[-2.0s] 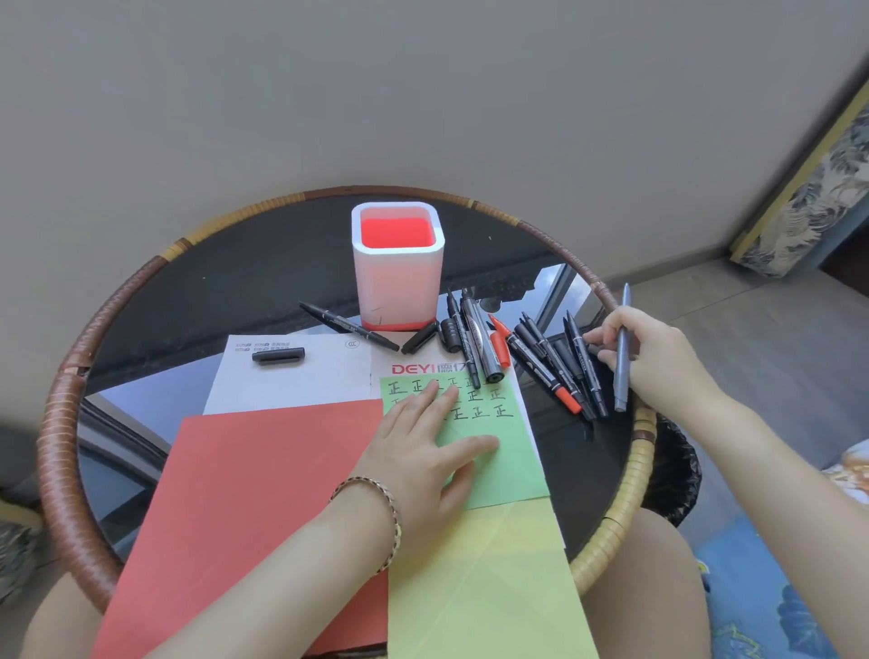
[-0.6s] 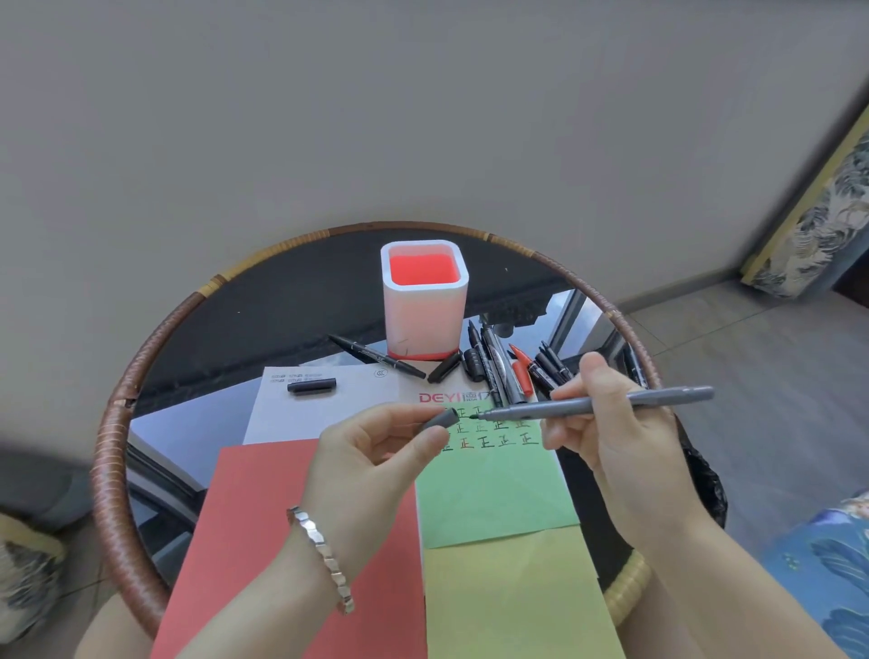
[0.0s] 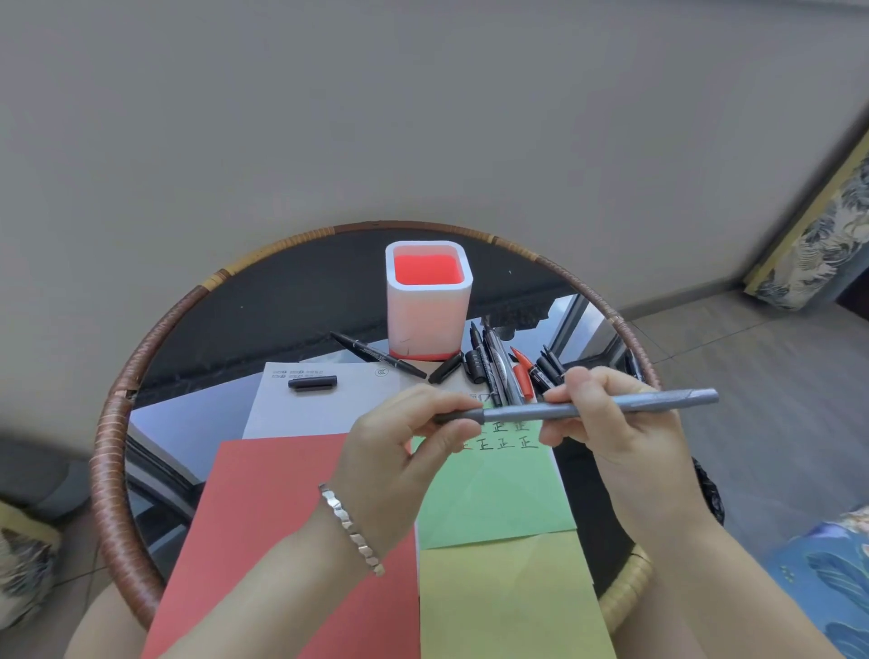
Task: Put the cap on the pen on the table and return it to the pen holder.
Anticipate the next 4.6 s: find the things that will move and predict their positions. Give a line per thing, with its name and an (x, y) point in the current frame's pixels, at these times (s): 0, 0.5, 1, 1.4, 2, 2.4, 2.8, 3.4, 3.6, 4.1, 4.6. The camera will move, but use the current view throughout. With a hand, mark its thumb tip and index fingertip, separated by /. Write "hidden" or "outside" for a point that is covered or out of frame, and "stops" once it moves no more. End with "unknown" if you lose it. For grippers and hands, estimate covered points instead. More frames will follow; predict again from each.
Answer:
gray pen: (597, 405) (606, 407) (515, 235) (460, 277) stops
gray pen cap: (459, 416) (468, 419) (459, 234) hidden hidden hidden hidden hidden hidden hidden hidden
thin black marker: (555, 363) (555, 363) (555, 363) (613, 367) (652, 370) (673, 376) (587, 374) (505, 399) (508, 407) (525, 424) (529, 423)
black marker cap: hidden hidden hidden hidden hidden (597, 366) (450, 383) (415, 389) (418, 386) (453, 414) (467, 417)
left hand: (482, 418)/(498, 406) (496, 420)/(513, 428) (419, 284)/(417, 273) (411, 290)/(414, 279) (610, 384)/(604, 349) (600, 360)/(609, 339) (451, 339)/(454, 320) (414, 389)/(422, 384) (419, 385)/(427, 377) (482, 421)/(496, 408) (519, 431)/(513, 427)
right hand: (555, 364)/(540, 401) (540, 368)/(523, 405) (514, 205)/(513, 223) (536, 310)/(536, 292) (648, 393)/(648, 368) (665, 403)/(662, 377) (593, 396)/(585, 374) (510, 419)/(499, 398) (512, 426)/(498, 401) (507, 433)/(504, 423) (503, 439)/(503, 420)

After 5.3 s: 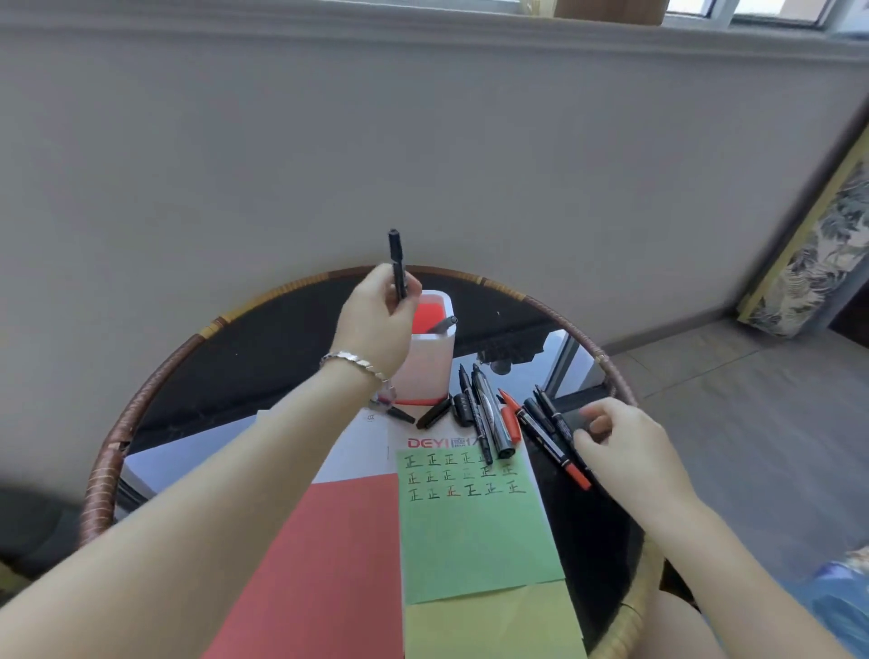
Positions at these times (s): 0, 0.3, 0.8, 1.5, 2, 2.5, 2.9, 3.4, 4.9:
thin black marker: (399, 279) (435, 327) (435, 327) (435, 327) (435, 327) (435, 327) (435, 327) (435, 327) hidden
thin black marker: (559, 423) (557, 414) (636, 417) (613, 427) (499, 448) (492, 469) (493, 486) (508, 477) (412, 327)
black marker cap: (540, 417) (540, 417) (520, 412) (488, 404) (390, 432) (419, 449) (446, 486) (465, 482) hidden
red and black marker: (546, 440) (546, 440) (546, 440) (546, 440) (546, 440) (546, 440) (546, 440) (546, 440) (574, 434)
left hand: (412, 289)/(422, 289) (412, 314)/(399, 261) (560, 411)/(557, 382) (480, 364)/(500, 393) (404, 421)/(413, 428) (439, 440)/(447, 443) (477, 495)/(479, 488) (477, 483)/(485, 457) (519, 419)/(519, 395)
right hand: (580, 425)/(575, 407) (570, 430)/(572, 410) (615, 438)/(604, 423) (607, 454)/(593, 437) (510, 468)/(513, 451) (503, 485)/(499, 480) (489, 487)/(484, 479) (462, 478)/(473, 467) (591, 456)/(577, 441)

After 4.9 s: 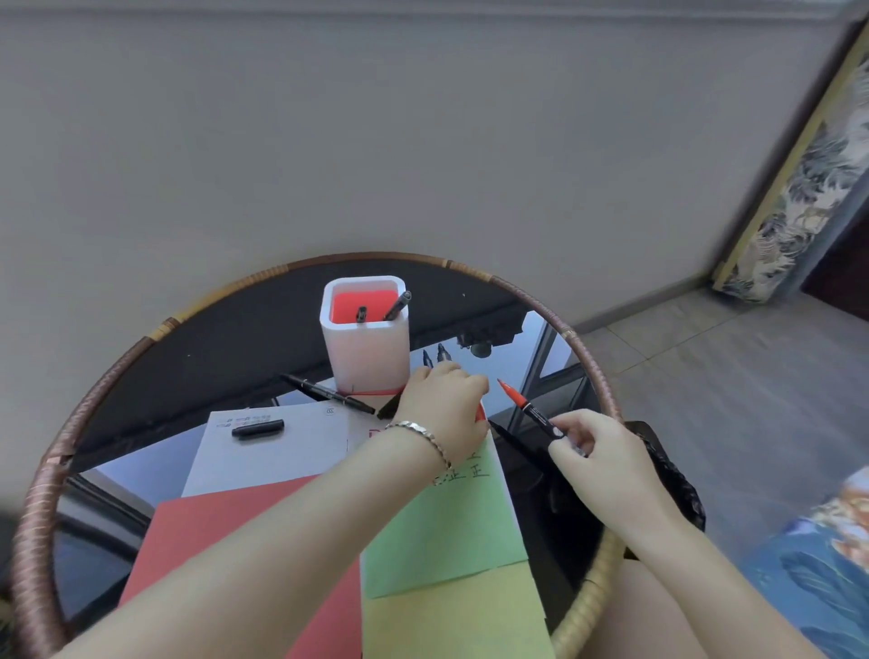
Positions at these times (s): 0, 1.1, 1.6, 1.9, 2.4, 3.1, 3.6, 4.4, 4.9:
red and black marker: (535, 413) (443, 456) (442, 472) (447, 495) (433, 471) (222, 302) (345, 301) (351, 309) (351, 309)
red marker cap: (479, 413) (344, 444) (362, 459) (371, 495) (356, 467) (206, 251) (336, 284) (342, 298) (342, 298)
thick whiteboard marker: (444, 356) (444, 356) (444, 356) (444, 356) (444, 356) (444, 356) (463, 380) (515, 416) (465, 424)
thick black marker cap: (416, 398) (416, 398) (416, 398) (416, 398) (416, 398) (416, 398) (416, 398) (377, 407) (347, 414)
left hand: (482, 401)/(483, 377) (342, 421)/(356, 436) (374, 441)/(378, 447) (411, 493)/(412, 491) (395, 470)/(399, 468) (245, 321)/(248, 297) (350, 300)/(345, 299) (427, 397)/(441, 360) (341, 386)/(355, 389)
right hand: (554, 434)/(541, 420) (442, 469)/(443, 456) (436, 489)/(438, 478) (435, 506)/(437, 493) (418, 481)/(422, 468) (446, 395)/(459, 365) (490, 406)/(483, 385) (533, 421)/(528, 432) (484, 438)/(486, 437)

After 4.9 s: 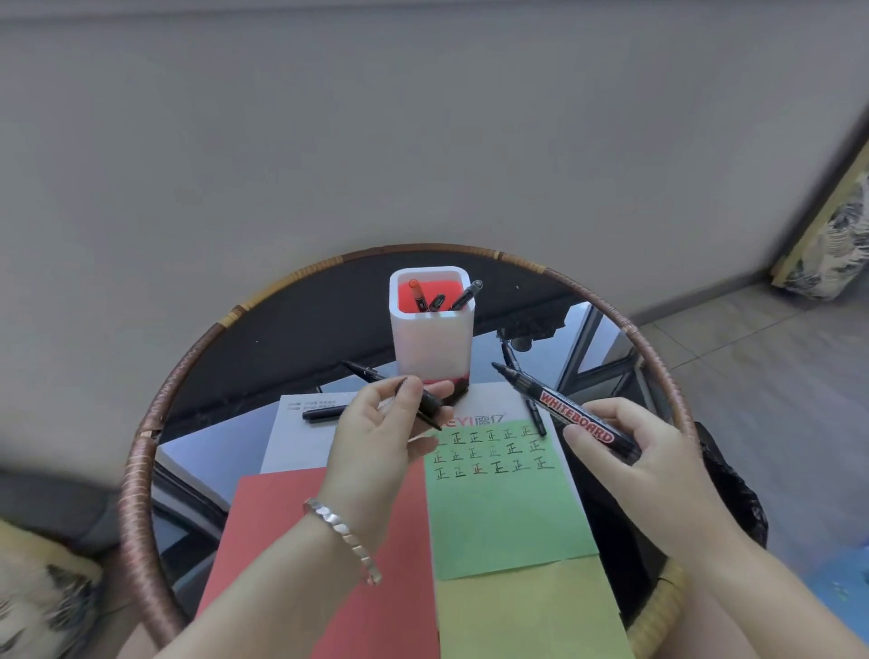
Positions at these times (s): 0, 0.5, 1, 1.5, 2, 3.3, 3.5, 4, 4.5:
thick whiteboard marker: (568, 413) (519, 448) (532, 467) (525, 442) (554, 433) hidden hidden hidden hidden
thick black marker cap: (425, 401) (423, 411) (477, 455) (464, 442) (490, 406) hidden hidden hidden hidden
thin black marker: (524, 389) (524, 389) (524, 389) (524, 389) (524, 389) (609, 381) (608, 390) (560, 412) (530, 447)
black marker cap: (456, 391) (456, 391) (456, 391) (456, 391) hidden (466, 388) (473, 395) (452, 413) (430, 425)
left hand: (416, 374)/(429, 378) (410, 395)/(421, 391) (457, 442)/(469, 447) (489, 437)/(486, 414) (520, 399)/(519, 411) (452, 441)/(448, 425) (464, 392)/(460, 384) (452, 405)/(457, 398) (429, 419)/(433, 410)
right hand: (558, 430)/(562, 429) (530, 468)/(524, 444) (530, 487)/(530, 460) (517, 460)/(531, 457) (530, 443)/(505, 405) (621, 405)/(605, 378) (624, 420)/(605, 392) (555, 425)/(559, 414) (532, 460)/(543, 459)

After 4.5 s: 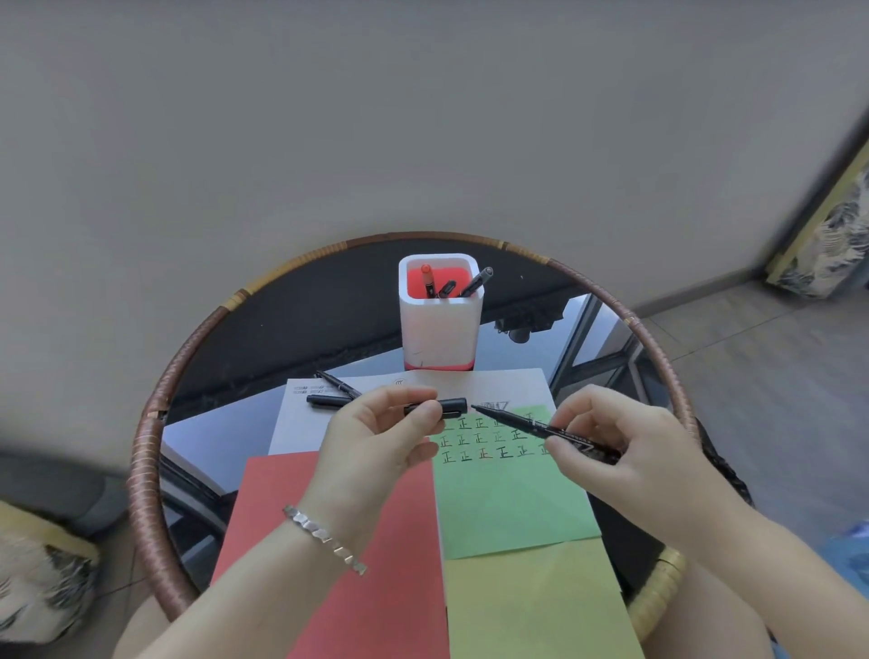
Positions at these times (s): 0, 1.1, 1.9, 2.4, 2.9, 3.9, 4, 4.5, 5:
thin black marker: (540, 429) (529, 432) (494, 228) (413, 276) stops
black marker cap: (440, 408) (463, 421) (461, 243) hidden hidden hidden hidden hidden hidden
thin black marker: (341, 386) (341, 386) (341, 386) (341, 386) (354, 379) (497, 415) (496, 421) (501, 428) (490, 386)
black marker cap: (327, 401) (327, 401) (327, 401) (328, 402) (263, 395) (417, 402) (416, 410) (447, 423) (439, 380)
left hand: (439, 402)/(442, 393) (489, 423)/(500, 426) (322, 383)/(327, 358) (326, 395)/(323, 387) (260, 393)/(263, 384) (410, 400)/(422, 391) (426, 414)/(436, 402) (461, 421)/(475, 405) (445, 379)/(459, 366)
right hand: (540, 443)/(552, 442) (509, 450)/(519, 438) (484, 210)/(471, 214) (433, 384)/(418, 367) (382, 378)/(378, 367) (500, 430)/(502, 427) (492, 437)/(491, 426) (510, 451)/(499, 432) (523, 392)/(515, 383)

